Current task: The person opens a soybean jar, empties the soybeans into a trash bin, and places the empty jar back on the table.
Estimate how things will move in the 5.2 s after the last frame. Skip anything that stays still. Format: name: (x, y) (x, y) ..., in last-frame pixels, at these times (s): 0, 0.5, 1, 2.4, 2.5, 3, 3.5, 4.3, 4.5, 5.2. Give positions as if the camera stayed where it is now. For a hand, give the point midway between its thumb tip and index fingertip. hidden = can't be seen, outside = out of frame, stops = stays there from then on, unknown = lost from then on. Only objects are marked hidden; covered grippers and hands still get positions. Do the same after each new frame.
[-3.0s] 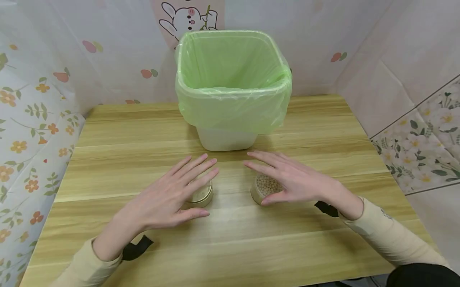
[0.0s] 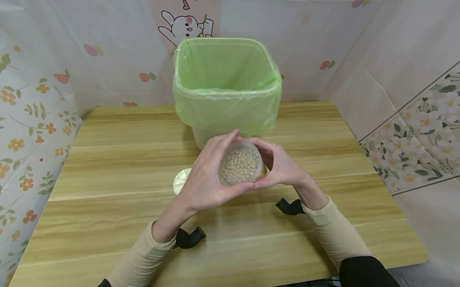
clear plastic soybean jar: (244, 167) (246, 160) (249, 177) (241, 156) (241, 156) (244, 174) (241, 176) (239, 156) (238, 156) (250, 147)
translucent plastic lid: (240, 164) (238, 157) (248, 173) (236, 153) (236, 153) (242, 165) (238, 174) (233, 153) stops
left hand: (248, 158) (245, 152) (249, 167) (243, 153) (243, 153) (240, 160) (245, 176) (242, 153) stops
right hand: (245, 164) (245, 157) (257, 172) (244, 154) (244, 154) (250, 165) (248, 175) (241, 157) (242, 155) (254, 148)

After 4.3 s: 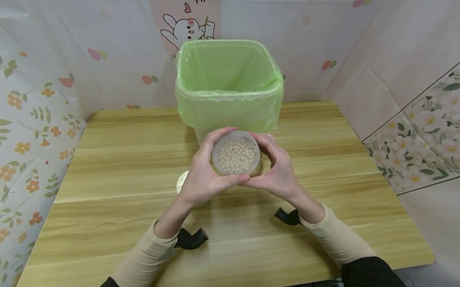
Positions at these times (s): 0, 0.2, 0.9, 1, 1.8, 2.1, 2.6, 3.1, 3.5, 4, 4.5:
clear plastic soybean jar: (242, 156) (241, 156) (252, 148) (259, 145) (304, 119) (310, 116) (317, 113) (320, 112) (318, 110) (325, 96) (319, 75)
translucent plastic lid: (236, 154) (235, 154) (236, 152) (236, 152) (261, 178) (262, 182) (259, 189) (257, 194) stops
left hand: (244, 153) (244, 153) (243, 150) (244, 151) (267, 175) (267, 180) (263, 188) (262, 193) (260, 194) (263, 175) (243, 147)
right hand: (243, 158) (244, 156) (256, 149) (262, 145) (309, 115) (315, 112) (321, 110) (324, 108) (323, 106) (329, 91) (322, 68)

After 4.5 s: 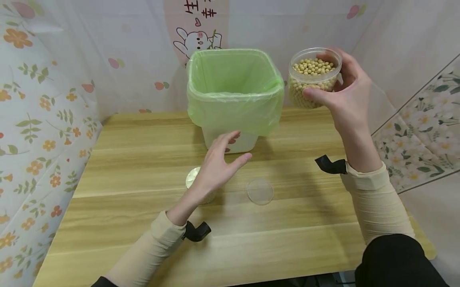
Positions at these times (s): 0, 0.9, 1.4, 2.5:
clear plastic soybean jar: (314, 77) (281, 43) (269, 38) (255, 50)
left hand: (247, 143) (191, 87) (192, 85) (195, 87)
right hand: (317, 70) (283, 34) (268, 30) (251, 42)

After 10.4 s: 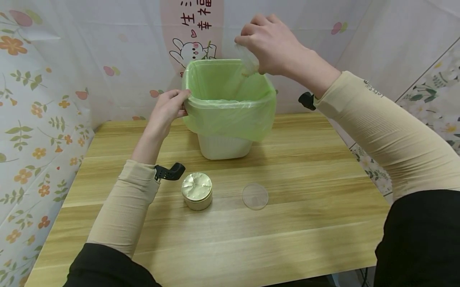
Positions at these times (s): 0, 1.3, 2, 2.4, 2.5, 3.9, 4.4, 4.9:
clear plastic soybean jar: (249, 56) (270, 50) (304, 94) (298, 132) (295, 143) hidden (286, 174) (286, 174)
left hand: (193, 94) (193, 94) (193, 95) (193, 94) (191, 94) (186, 147) (191, 159) (196, 170)
right hand: (251, 52) (270, 46) (306, 86) (301, 128) (297, 140) (264, 167) (222, 182) (203, 191)

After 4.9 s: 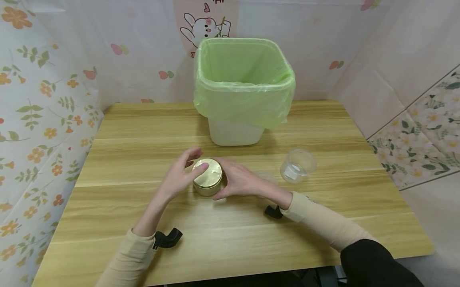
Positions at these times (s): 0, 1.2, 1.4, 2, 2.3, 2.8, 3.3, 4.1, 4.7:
jar with gold lid: (207, 177) (217, 167) (221, 166) (232, 152) (236, 140) (238, 133) (246, 143) (240, 140) (237, 134)
left hand: (206, 157) (216, 162) (222, 162) (240, 150) (244, 138) (244, 130) (247, 137) (242, 137) (238, 132)
right hand: (213, 179) (218, 171) (222, 170) (233, 157) (237, 145) (240, 137) (247, 148) (241, 146) (238, 140)

